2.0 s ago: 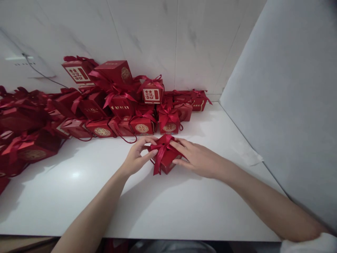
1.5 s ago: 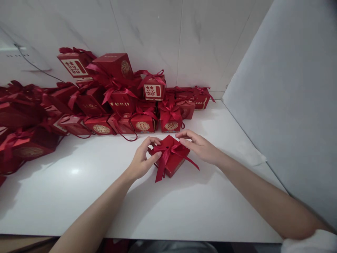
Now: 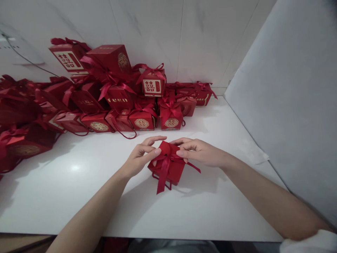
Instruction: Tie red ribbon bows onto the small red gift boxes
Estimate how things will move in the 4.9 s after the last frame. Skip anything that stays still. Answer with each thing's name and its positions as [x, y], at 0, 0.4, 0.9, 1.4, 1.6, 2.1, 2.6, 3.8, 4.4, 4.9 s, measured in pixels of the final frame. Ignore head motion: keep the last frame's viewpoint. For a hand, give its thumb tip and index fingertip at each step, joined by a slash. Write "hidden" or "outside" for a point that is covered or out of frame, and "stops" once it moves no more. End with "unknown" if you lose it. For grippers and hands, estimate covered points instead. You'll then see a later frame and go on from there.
red gift box with ribbon bow and cord handles: [167, 163] [168, 163] [169, 164] [171, 160] [171, 159] [165, 138] [171, 136] [167, 141] stops
left hand: [160, 150]/[158, 165] [162, 153]/[153, 165] [163, 155]/[158, 166] [165, 169]/[164, 134] [161, 181]/[160, 133] [158, 143]/[159, 130] [158, 141]/[164, 128] [157, 149]/[161, 133] [155, 142]/[164, 135] [155, 142]/[164, 136]
right hand: [177, 153]/[188, 163] [179, 154]/[192, 164] [180, 155]/[191, 166] [182, 135]/[176, 143] [187, 128]/[182, 133] [177, 140]/[176, 127] [178, 140]/[177, 125] [176, 150]/[182, 126] [180, 144]/[178, 126] [180, 144]/[177, 127]

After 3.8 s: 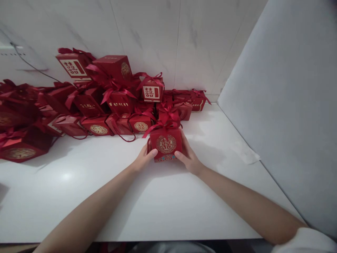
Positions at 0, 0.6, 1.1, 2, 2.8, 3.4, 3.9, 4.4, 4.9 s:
red gift box with ribbon bow and cord handles: [166, 143] [167, 141] [166, 141] [166, 138] [166, 139] [167, 135] [171, 130] [177, 131] [176, 131]
left hand: [157, 149]/[160, 136] [155, 143]/[163, 138] [155, 143]/[163, 138] [150, 137]/[150, 130] [152, 144]/[166, 142] [153, 139]/[162, 147] [158, 146]/[161, 132] [161, 151]/[163, 132] [162, 152]/[163, 132]
right hand: [175, 150]/[180, 128] [179, 144]/[176, 129] [178, 145]/[175, 129] [178, 145]/[173, 131] [184, 138]/[172, 137] [186, 133]/[172, 139] [184, 134]/[172, 141] [184, 133]/[175, 138] [185, 133]/[175, 138]

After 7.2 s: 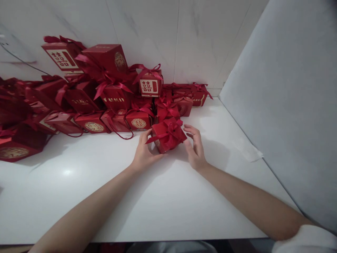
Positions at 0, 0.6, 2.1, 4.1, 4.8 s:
red gift box with ribbon bow and cord handles: [168, 135] [165, 143] [164, 137] [164, 142] [171, 142]
left hand: [165, 155]/[155, 129] [142, 135]/[145, 139] [121, 122]/[121, 132] [161, 160]/[149, 125] [161, 153]/[154, 133]
right hand: [186, 140]/[184, 131] [182, 139]/[183, 136] [199, 124]/[192, 120] [173, 159]/[177, 126] [176, 155]/[186, 127]

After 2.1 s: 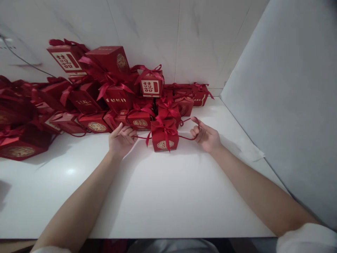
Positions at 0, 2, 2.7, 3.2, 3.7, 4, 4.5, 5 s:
red gift box with ribbon bow and cord handles: [165, 136] [165, 142] [172, 141] [172, 139] [171, 137] [170, 136] [163, 135] [167, 131]
left hand: [123, 122]/[123, 131] [162, 159]/[150, 125] [162, 152]/[155, 133] [161, 150]/[153, 132] [158, 146]/[155, 132] [157, 147]/[157, 138] [152, 144]/[155, 131] [155, 152]/[162, 143]
right hand: [199, 124]/[193, 120] [173, 158]/[178, 126] [177, 154]/[186, 127] [177, 153]/[187, 126] unknown

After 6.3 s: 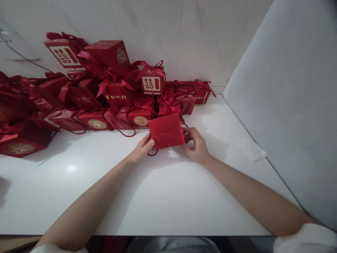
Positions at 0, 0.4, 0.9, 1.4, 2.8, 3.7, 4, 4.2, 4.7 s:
red gift box with ribbon bow and cord handles: [167, 131] [167, 132] [167, 132] [167, 132] [167, 131] [169, 138] [164, 141] [167, 142] [156, 151]
left hand: [153, 139]/[160, 142] [154, 139]/[160, 141] [154, 139]/[160, 140] [153, 139]/[160, 141] [153, 138]/[160, 142] [160, 159]/[154, 122] [158, 149]/[157, 128] [135, 131]/[153, 126] [137, 127]/[149, 125]
right hand: [181, 143]/[181, 129] [181, 142]/[181, 129] [181, 142]/[181, 129] [180, 141]/[181, 129] [180, 142]/[181, 129] [179, 148]/[179, 128] [175, 152]/[177, 127] [177, 148]/[175, 132] [177, 142]/[182, 150]

